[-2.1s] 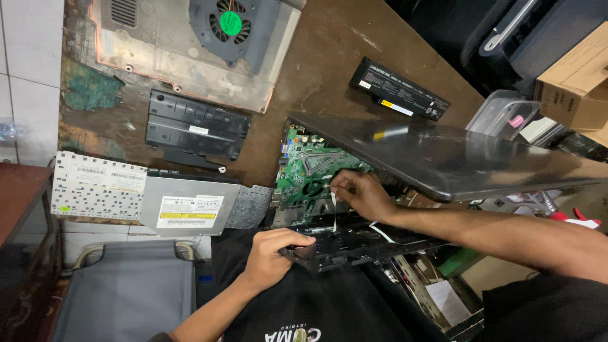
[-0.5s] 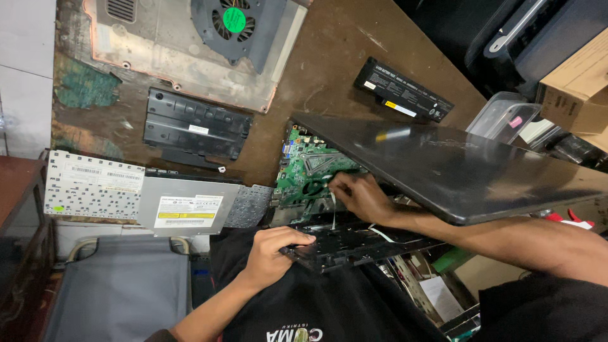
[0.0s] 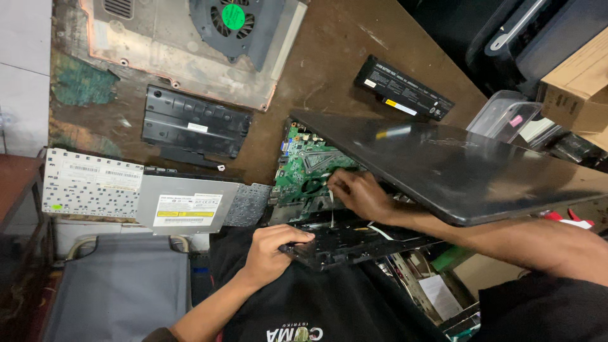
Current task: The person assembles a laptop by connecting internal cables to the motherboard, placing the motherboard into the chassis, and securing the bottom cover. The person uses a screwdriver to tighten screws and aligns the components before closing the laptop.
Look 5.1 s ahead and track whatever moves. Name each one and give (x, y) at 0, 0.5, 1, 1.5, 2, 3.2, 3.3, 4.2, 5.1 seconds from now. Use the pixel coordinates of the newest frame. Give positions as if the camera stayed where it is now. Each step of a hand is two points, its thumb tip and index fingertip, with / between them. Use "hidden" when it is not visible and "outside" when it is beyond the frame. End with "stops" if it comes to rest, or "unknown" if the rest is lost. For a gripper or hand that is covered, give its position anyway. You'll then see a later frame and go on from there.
black palm rest cover: (356, 243) (356, 238) (355, 238) (356, 238) (356, 234) (356, 233) (357, 233) (334, 226) (347, 208)
left hand: (308, 248)/(312, 246) (309, 246)/(311, 244) (307, 244)/(311, 242) (309, 245)/(312, 242) (310, 242)/(312, 240) (311, 242)/(313, 240) (312, 244)/(314, 240) (291, 234)/(302, 230) (293, 219)/(275, 230)
right hand: (332, 191)/(334, 194) (331, 197)/(335, 194) (333, 191)/(330, 193) (333, 193)/(345, 187) (336, 197)/(341, 194) (334, 192)/(335, 190) (334, 189)/(331, 187) (349, 194)/(342, 182) (382, 235)/(366, 185)

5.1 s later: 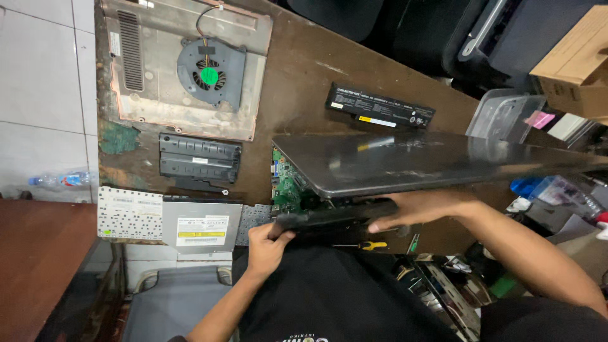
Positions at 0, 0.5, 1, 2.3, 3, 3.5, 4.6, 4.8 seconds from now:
black palm rest cover: (337, 219) (343, 205) (348, 212) stops
left hand: (294, 235)/(279, 247) (278, 214)/(272, 200) (277, 212)/(265, 197) (331, 212)/(338, 209) (289, 216)/(278, 202) (286, 216)/(271, 200) stops
right hand: (354, 236)/(352, 196) (375, 182)/(378, 166) (391, 203)/(406, 190) (340, 211)/(346, 200) (337, 213)/(345, 203) (333, 225)/(347, 206) (326, 224)/(347, 203) (326, 227)/(346, 205)

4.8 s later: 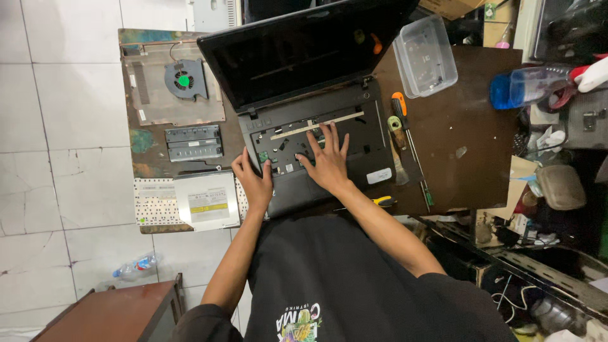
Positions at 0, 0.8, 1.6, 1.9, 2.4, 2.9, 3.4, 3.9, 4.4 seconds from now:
left hand: (269, 167)/(247, 152) (268, 164)/(246, 150) (261, 161)/(242, 145) (262, 163)/(242, 144) (261, 162)/(244, 145) (264, 161)/(247, 145) (268, 152)/(249, 138) (277, 139)/(251, 123) (276, 139)/(252, 121)
right hand: (298, 162)/(309, 139) (306, 159)/(310, 139) (309, 169)/(316, 141) (361, 139)/(382, 117) (376, 131)/(385, 115) (380, 128)/(385, 112) (368, 106)/(373, 88) (358, 110)/(371, 87) (354, 108)/(366, 86)

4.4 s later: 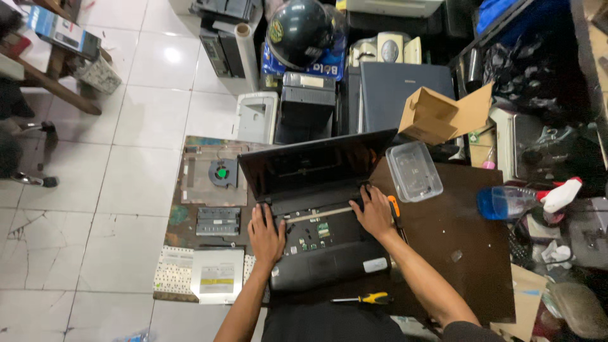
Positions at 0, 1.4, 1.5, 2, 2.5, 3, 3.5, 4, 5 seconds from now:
black laptop: (313, 192) (312, 196) (312, 195) (313, 196) (314, 194) (314, 193) (314, 193) (314, 194) (328, 197)
black palm rest cover: (321, 237) (317, 240) (320, 239) (323, 239) (321, 237) (321, 236) (322, 238) (323, 238) (339, 238)
left hand: (284, 225)/(268, 209) (261, 214)/(253, 206) (262, 206)/(256, 202) (270, 206)/(256, 205) (265, 226)/(255, 215) (281, 250)/(268, 235) (270, 248)/(259, 236) (270, 239)/(263, 237) (277, 268)/(274, 254)
right hand: (351, 207)/(362, 190) (355, 203)/(362, 194) (363, 197)/(370, 189) (365, 183)/(368, 183) (369, 207)/(375, 195) (363, 237)/(368, 220) (362, 237)/(369, 221) (372, 214)/(379, 211) (388, 217)/(396, 215)

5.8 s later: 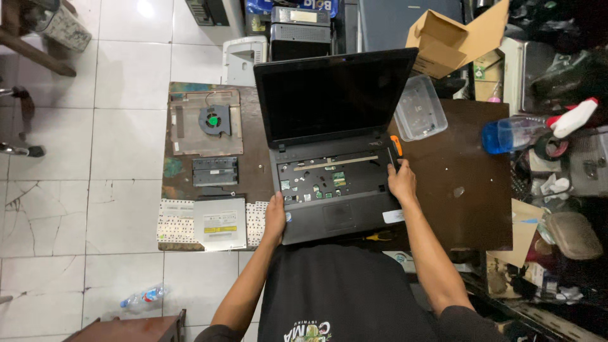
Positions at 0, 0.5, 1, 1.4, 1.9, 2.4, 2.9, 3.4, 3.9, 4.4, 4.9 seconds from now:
black palm rest cover: (337, 187) (338, 186) (340, 186) (335, 189) (326, 185) (327, 180) (335, 182) stops
left hand: (280, 198)/(288, 203) (282, 197)/(287, 202) (283, 197)/(286, 199) (280, 197)/(277, 199) (270, 185)/(263, 191) (269, 182)/(265, 186) (280, 184)/(272, 179) (291, 195)/(277, 179) (309, 202)/(303, 185) (308, 200)/(301, 184) (300, 226)/(289, 216)
right hand: (391, 168)/(399, 165) (395, 165)/(397, 167) (405, 169)/(409, 168) (399, 180)/(400, 178) (383, 185)/(390, 176) (384, 181)/(387, 180) (392, 181)/(396, 180) (387, 188)/(399, 176) (369, 193)/(393, 174) (371, 192)/(392, 173) (360, 228)/(360, 230)

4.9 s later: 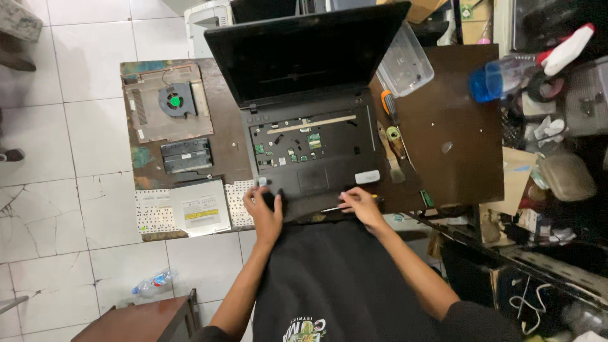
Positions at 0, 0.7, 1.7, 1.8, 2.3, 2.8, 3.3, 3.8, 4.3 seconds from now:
metal tweezers: hidden (317, 202) (229, 224) (223, 200) (226, 147) stops
left hand: (281, 202)/(269, 194) (325, 210)/(321, 204) (232, 238)/(230, 236) (225, 211)/(223, 213) (228, 172)/(220, 170) (298, 205)/(301, 209) (297, 194)/(304, 208) (296, 194)/(303, 207) (266, 195)/(277, 211)
right hand: (343, 198)/(345, 199) (349, 185)/(352, 195) (348, 185)/(350, 197) (347, 184)/(350, 195) (346, 186)/(351, 196) (338, 190)/(341, 190) (330, 183)/(326, 205) (320, 184)/(325, 204) (301, 190)/(305, 207)

